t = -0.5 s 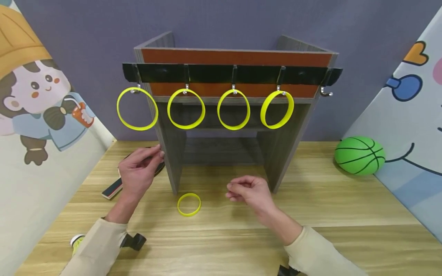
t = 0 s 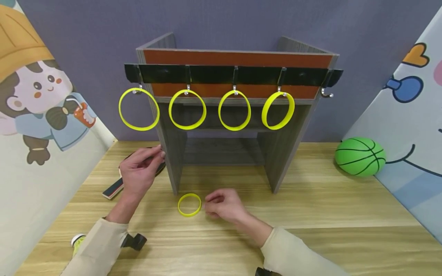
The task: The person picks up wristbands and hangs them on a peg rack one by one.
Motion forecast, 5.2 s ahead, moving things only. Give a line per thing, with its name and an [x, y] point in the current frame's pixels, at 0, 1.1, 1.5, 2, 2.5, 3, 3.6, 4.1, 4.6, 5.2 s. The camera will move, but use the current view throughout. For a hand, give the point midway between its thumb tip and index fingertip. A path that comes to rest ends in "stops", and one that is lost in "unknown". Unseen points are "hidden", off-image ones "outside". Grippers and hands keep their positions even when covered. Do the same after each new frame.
yellow wristband: [189, 205] [190, 205] [190, 207] [192, 215] [204, 226] [220, 220] [246, 198] [267, 184] [286, 169] [308, 145]
right hand: [205, 206] [199, 206] [200, 208] [203, 212] [216, 220] [233, 217] [262, 198] [284, 185] [302, 171] [323, 149]

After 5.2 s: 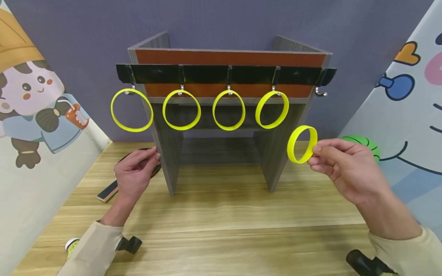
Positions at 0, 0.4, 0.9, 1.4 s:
yellow wristband: [303, 144] [313, 133] [323, 114] [320, 105]
right hand: [317, 148] [326, 135] [334, 118] [331, 110]

